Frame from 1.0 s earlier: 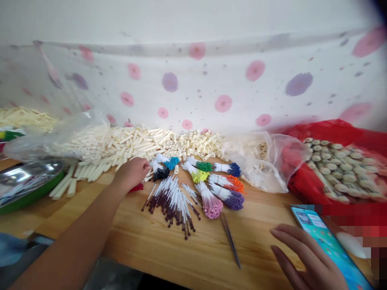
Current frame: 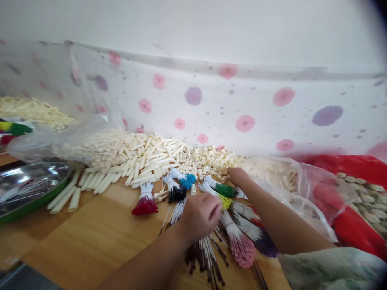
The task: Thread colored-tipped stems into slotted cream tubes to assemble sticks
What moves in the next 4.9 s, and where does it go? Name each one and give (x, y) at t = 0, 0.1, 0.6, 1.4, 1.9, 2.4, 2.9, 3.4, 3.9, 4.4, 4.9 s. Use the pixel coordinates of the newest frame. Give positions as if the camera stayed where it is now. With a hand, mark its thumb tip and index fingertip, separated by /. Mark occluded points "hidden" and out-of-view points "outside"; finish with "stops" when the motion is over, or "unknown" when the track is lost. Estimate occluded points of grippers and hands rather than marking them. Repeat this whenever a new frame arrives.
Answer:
cream plastic tube: hidden hidden hidden (227, 205) (262, 224) (258, 219) (255, 218) (254, 215) (253, 218) (261, 225) (261, 227)
cream plastic tube: hidden hidden hidden (218, 197) (238, 203) (217, 221) (217, 228) (216, 214) (216, 224) (222, 212) (217, 211)
slotted cream cap: hidden hidden (262, 222) (278, 227) (286, 225) (283, 225) (278, 224) (278, 223) (273, 223) (284, 232) (284, 241)
left hand: (218, 205)/(221, 209) (191, 181)/(195, 182) (138, 186)/(139, 184) (217, 206)/(210, 208) (252, 222)/(247, 220) (243, 214)/(243, 210) (241, 212)/(240, 208) (241, 208)/(241, 207) (238, 211)/(239, 208) (247, 214)/(246, 215) (241, 216)/(237, 213)
right hand: (225, 174)/(226, 170) (226, 173)/(227, 170) (260, 226)/(255, 219) (285, 233)/(277, 220) (290, 231)/(289, 220) (289, 230)/(282, 222) (287, 223)/(282, 230) (287, 225)/(279, 222) (284, 221)/(281, 233) (282, 236)/(275, 212) (276, 242)/(266, 225)

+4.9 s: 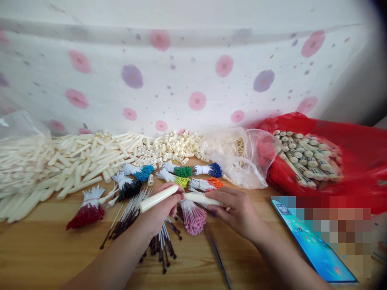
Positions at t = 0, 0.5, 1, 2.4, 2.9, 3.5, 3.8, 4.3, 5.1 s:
cream plastic tube: (198, 199) (198, 197) (194, 197) (195, 196) (195, 197) (211, 219) (214, 221) (215, 221) (199, 208)
cream plastic tube: (159, 197) (173, 197) (173, 196) (171, 198) (170, 197) (187, 211) (191, 216) (190, 215) (183, 208)
slotted cream cap: (217, 204) (216, 202) (213, 195) (213, 193) (212, 195) (232, 222) (232, 225) (232, 224) hidden
left hand: (184, 194)/(183, 192) (190, 197)/(194, 191) (190, 201)/(193, 191) (189, 198)/(191, 193) (190, 199)/(192, 194) (207, 215)/(208, 216) (208, 219)/(208, 219) (210, 219)/(209, 217) (199, 207)/(201, 208)
right hand: (210, 207)/(203, 196) (211, 206)/(204, 195) (215, 204)/(212, 190) (216, 193)/(217, 198) (215, 195)/(215, 199) (241, 185)/(223, 171) (238, 190)/(223, 171) (241, 189)/(226, 174) (206, 205)/(209, 208)

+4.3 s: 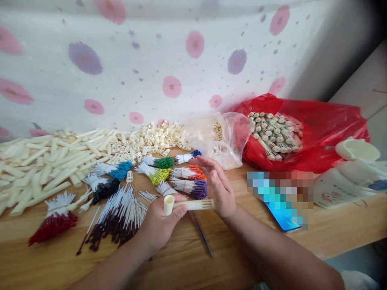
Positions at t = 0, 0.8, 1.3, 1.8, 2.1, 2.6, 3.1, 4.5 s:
cream plastic tube: (191, 205) (179, 196) (177, 204) hidden hidden hidden hidden hidden
cream plastic tube: (169, 205) (161, 199) (164, 202) (171, 198) (166, 192) (173, 199) (171, 201) (159, 188)
left hand: (188, 204)/(189, 203) (177, 195)/(180, 196) (181, 205)/(179, 214) (179, 202)/(178, 204) (174, 194)/(173, 196) (174, 198)/(176, 194) (178, 201)/(175, 204) (175, 190)/(169, 203)
right hand: (212, 172)/(199, 160) (187, 192)/(189, 195) (175, 188)/(182, 191) (181, 187)/(185, 187) (180, 187)/(182, 186) (184, 196)/(188, 194) (187, 199)/(192, 198) (175, 192)/(175, 190)

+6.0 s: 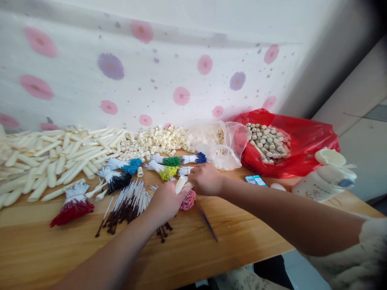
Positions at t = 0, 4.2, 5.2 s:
cream plastic tube: hidden (215, 206) (194, 180)
cream plastic tube: (181, 184) (208, 199) (185, 181)
left hand: (188, 185)/(184, 193) (151, 271)/(167, 258) (193, 182)/(192, 184)
right hand: (192, 182)/(193, 183) (225, 209)/(218, 203) (204, 179)/(202, 177)

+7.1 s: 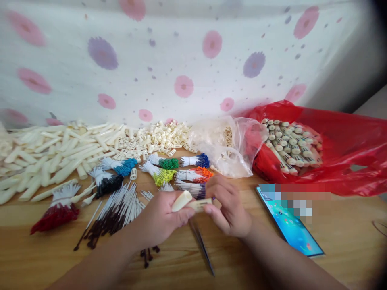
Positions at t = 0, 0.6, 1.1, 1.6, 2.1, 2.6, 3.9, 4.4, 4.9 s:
cream plastic tube: (195, 206) hidden hidden (222, 196) (188, 210) hidden hidden hidden hidden
cream plastic tube: (181, 201) (189, 205) (191, 211) (173, 174) (179, 220) hidden (3, 249) (12, 251) (46, 225)
slotted cream cap: (207, 204) (201, 200) (222, 200) (243, 199) hidden hidden hidden hidden hidden
small cream plastic stick with knob: (89, 200) (89, 200) (89, 200) (89, 200) hidden hidden (71, 234) (64, 253) (69, 243)
left hand: (195, 210)/(193, 215) (194, 208)/(194, 207) (198, 210)/(198, 209) (178, 179)/(173, 173) (186, 240)/(192, 201) unknown
right hand: (205, 207)/(207, 207) (206, 188)/(210, 204) (205, 189)/(210, 206) (243, 193)/(237, 199) (190, 212)/(190, 211) (113, 199)/(108, 198) (78, 224)/(76, 221) (84, 232)/(79, 234) (110, 213)/(107, 219)

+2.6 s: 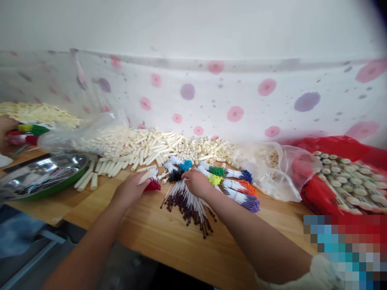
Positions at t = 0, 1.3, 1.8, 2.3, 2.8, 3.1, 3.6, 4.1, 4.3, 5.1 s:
cream plastic tube: hidden (137, 188) (137, 192) (149, 184) (162, 177) (165, 157) (177, 165) (168, 163) (154, 150) (162, 154)
black-tipped stem bundle: (174, 172) (174, 172) (174, 172) (174, 172) (174, 172) (174, 172) (174, 173) (160, 176) stops
turquoise-tipped stem bundle: (183, 164) (183, 164) (183, 164) (183, 164) (183, 164) (183, 164) (183, 164) (178, 162) (174, 159) (165, 180)
small cream plastic stick with knob: hidden (161, 194) (161, 202) (191, 189) (266, 243) (256, 232) (256, 232) hidden hidden hidden
right hand: (186, 181)/(181, 179) (162, 190)/(160, 188) (166, 196)/(161, 197) (196, 185)/(191, 189) (270, 235)/(270, 244) (262, 228)/(248, 221) (198, 172)/(193, 170) (178, 164)/(180, 160) (178, 162)/(177, 160) unknown

